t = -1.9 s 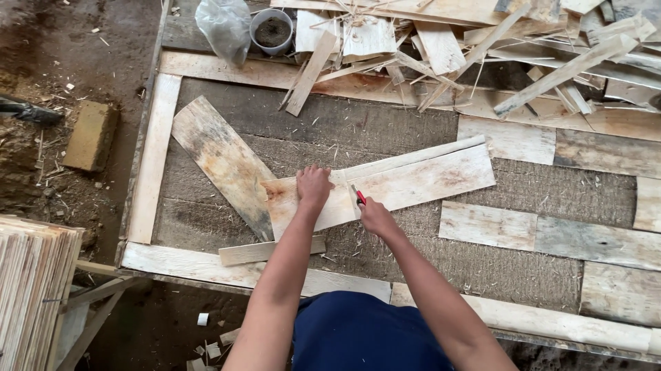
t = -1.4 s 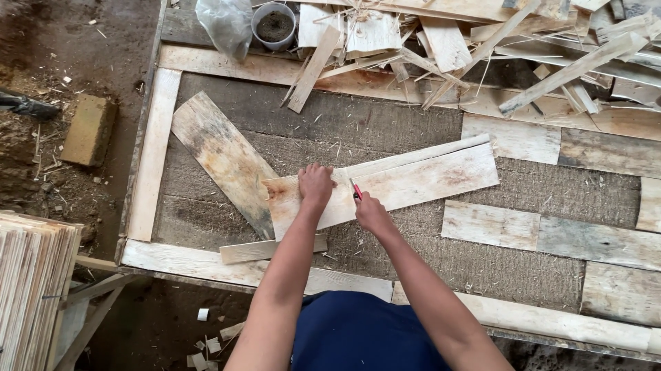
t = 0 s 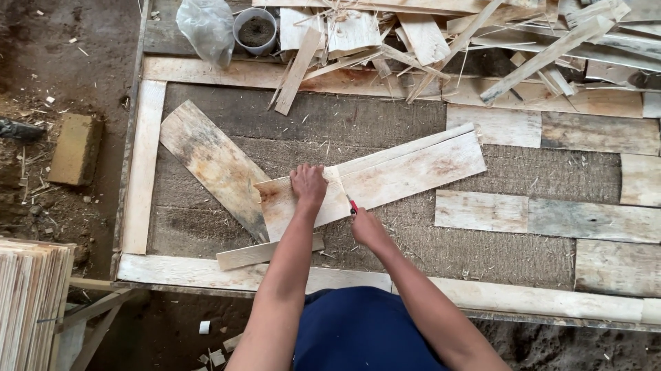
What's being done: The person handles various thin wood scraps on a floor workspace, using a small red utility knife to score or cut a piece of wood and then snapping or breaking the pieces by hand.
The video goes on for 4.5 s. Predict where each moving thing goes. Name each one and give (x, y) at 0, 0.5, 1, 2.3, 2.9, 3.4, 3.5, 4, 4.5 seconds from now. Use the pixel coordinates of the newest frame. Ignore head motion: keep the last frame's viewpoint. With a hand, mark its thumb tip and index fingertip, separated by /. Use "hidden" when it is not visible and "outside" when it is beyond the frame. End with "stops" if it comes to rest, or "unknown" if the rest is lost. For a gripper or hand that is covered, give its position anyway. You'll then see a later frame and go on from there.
red utility knife: (353, 206) (357, 219) (358, 224) (344, 177) (347, 187) (361, 226) (361, 230) (372, 240) (372, 240)
short wide veneer piece with brown knot: (302, 203) (302, 204) (301, 203) (302, 203) (302, 204) (302, 204) (301, 206) (318, 209) (303, 212)
long pale veneer sheet: (414, 171) (414, 171) (414, 171) (414, 171) (414, 171) (414, 171) (414, 171) (421, 178) (448, 160)
left hand: (325, 182)/(322, 172) (323, 181)/(322, 172) (323, 182)/(322, 170) (323, 173)/(323, 175) (325, 183)/(323, 174) (324, 185)/(321, 170) (326, 187)/(324, 171) (335, 194)/(328, 175) (316, 190)/(312, 174)
right hand: (350, 219)/(355, 225) (354, 231)/(359, 236) (356, 238)/(361, 242) (340, 184)/(345, 190) (345, 196)/(350, 201) (359, 237)/(366, 231) (356, 233)/(369, 229) (375, 203)/(379, 212) (372, 197)/(373, 201)

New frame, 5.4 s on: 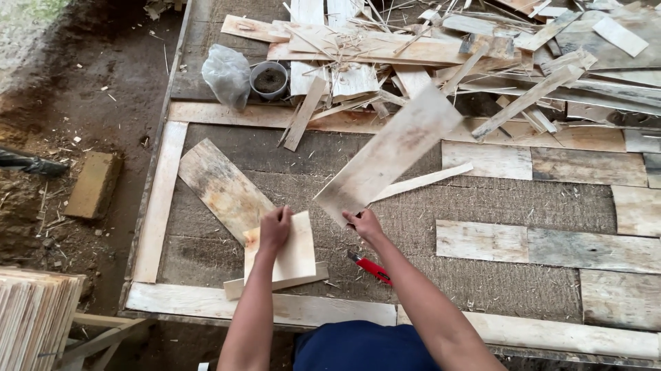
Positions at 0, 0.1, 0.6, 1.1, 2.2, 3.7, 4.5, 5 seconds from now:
red utility knife: (372, 269) (372, 269) (372, 269) (372, 269) (372, 269) hidden (403, 252) (419, 242)
short wide veneer piece with brown knot: (281, 248) (281, 247) (265, 250) (266, 251) (362, 253) (363, 222) (338, 219) (355, 209)
long pale veneer sheet: (388, 156) (371, 146) (315, 155) stops
thin tapered wood strip: (418, 182) (418, 182) (418, 182) (409, 177) (351, 86) stops
left hand: (289, 208)/(294, 212) (293, 209)/(295, 210) (289, 216)/(288, 222) (290, 218)/(289, 224) (314, 237)/(305, 235) (341, 228)/(335, 216) (338, 213)/(334, 198) (356, 200)/(356, 175)
right hand: (345, 215)/(348, 215) (343, 214)/(345, 212) (372, 201)/(369, 186) (381, 184)/(379, 185) (399, 262)/(399, 265) (369, 275)/(378, 266) (394, 265)/(403, 258) (411, 252)/(411, 257)

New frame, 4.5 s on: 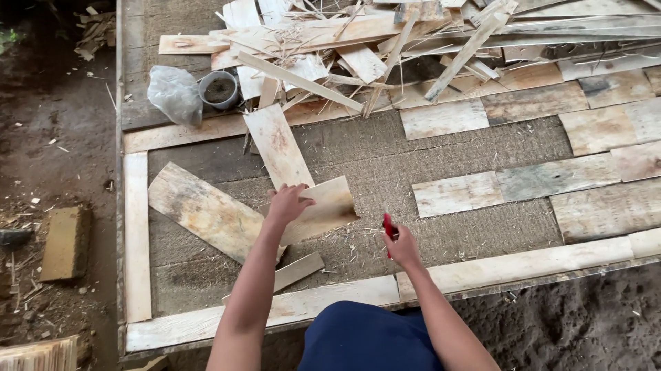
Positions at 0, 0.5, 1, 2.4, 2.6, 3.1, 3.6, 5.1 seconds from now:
red utility knife: (388, 227) (401, 215) (375, 198) (366, 193) (367, 196) (372, 203) (370, 205) (373, 215)
short wide veneer piece with brown knot: (317, 209) (332, 196) (325, 195) (321, 192) stops
left hand: (315, 203)/(309, 190) (330, 188)/(325, 163) (354, 220)/(353, 174) (355, 207)/(350, 175) (356, 205)/(349, 175) (356, 206)/(350, 175) (355, 204)/(350, 173) (354, 192)/(350, 171)
right hand: (380, 238)/(387, 231) (392, 222)/(394, 227) (369, 196)/(376, 203) (361, 195)/(369, 199) (362, 199)/(370, 203) (368, 206)/(374, 213) (365, 209)/(371, 214) (369, 220)/(377, 223)

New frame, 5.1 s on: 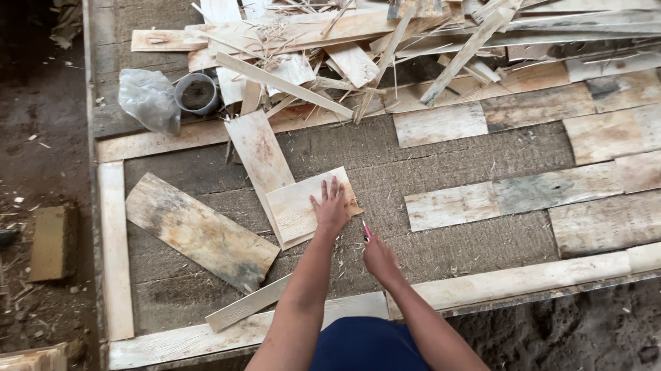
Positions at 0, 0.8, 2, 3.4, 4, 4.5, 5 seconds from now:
red utility knife: (367, 232) (362, 221) (361, 257) outside stops
short wide veneer piece with brown knot: (314, 205) (313, 206) (315, 203) (306, 253) (311, 251) (319, 291) (329, 303)
left hand: (346, 210)/(343, 186) (344, 214)/(343, 188) (353, 221)/(341, 174) (347, 291)/(341, 228) (351, 268)/(362, 262) (350, 260)/(363, 259) (359, 268)/(367, 267)
right hand: (361, 245)/(370, 246) (360, 233)/(369, 234) (361, 252)/(373, 242) (367, 265)/(370, 283) (371, 259)/(369, 276) (378, 252)/(371, 269) (377, 253)/(376, 271)

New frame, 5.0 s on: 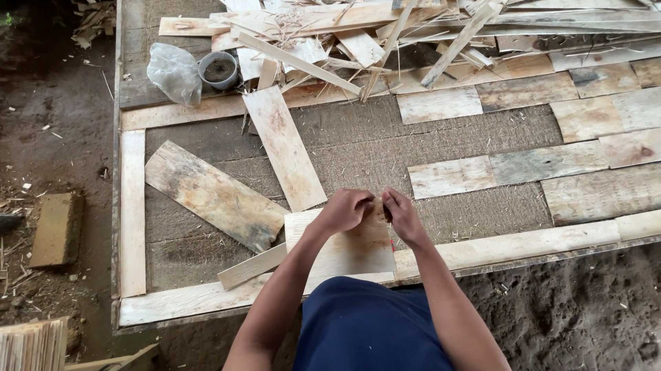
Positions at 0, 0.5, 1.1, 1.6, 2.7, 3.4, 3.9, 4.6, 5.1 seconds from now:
red utility knife: (393, 247) (393, 247) (393, 247) (393, 247) (371, 98) (324, 32) (332, 81) (336, 78) (329, 67)
short wide veneer piece with brown knot: (340, 239) (344, 239) (339, 235) (323, 226) (317, 195) stops
left hand: (368, 204)/(375, 205) (370, 204)/(379, 203) (368, 200)/(374, 202) (349, 194)/(350, 194) (335, 173)/(333, 160) (340, 181)/(337, 161) stops
right hand: (384, 193)/(383, 211) (386, 190)/(381, 206) (384, 188)/(383, 204) (365, 222)/(369, 220) (370, 189)/(373, 192) (343, 166)/(351, 172) (346, 175)/(354, 181) (349, 179)/(355, 186) (344, 169)/(352, 175)

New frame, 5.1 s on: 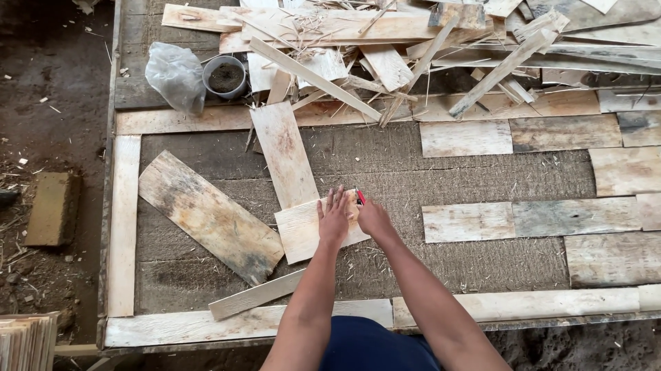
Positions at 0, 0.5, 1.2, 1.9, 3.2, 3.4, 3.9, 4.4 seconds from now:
red utility knife: (360, 198) (359, 200) (366, 205) (359, 201) (396, 246) (396, 243) (392, 226) (400, 211)
short wide veneer piece with brown knot: (321, 227) (322, 227) (320, 226) (322, 226) (316, 231) (314, 224) (314, 219) (335, 197)
left hand: (353, 215)/(347, 194) (354, 215)/(347, 194) (351, 214)/(347, 193) (352, 214)/(348, 193) (345, 205)/(351, 200) (350, 215)/(348, 187) (346, 239)/(337, 189) (369, 217)/(366, 181)
right hand: (355, 209)/(363, 214) (355, 215)/(362, 219) (358, 219)/(365, 226) (354, 214)/(362, 218) (391, 251)/(390, 253) (391, 249)/(391, 250) (390, 228)/(387, 229) (398, 206)/(393, 215)

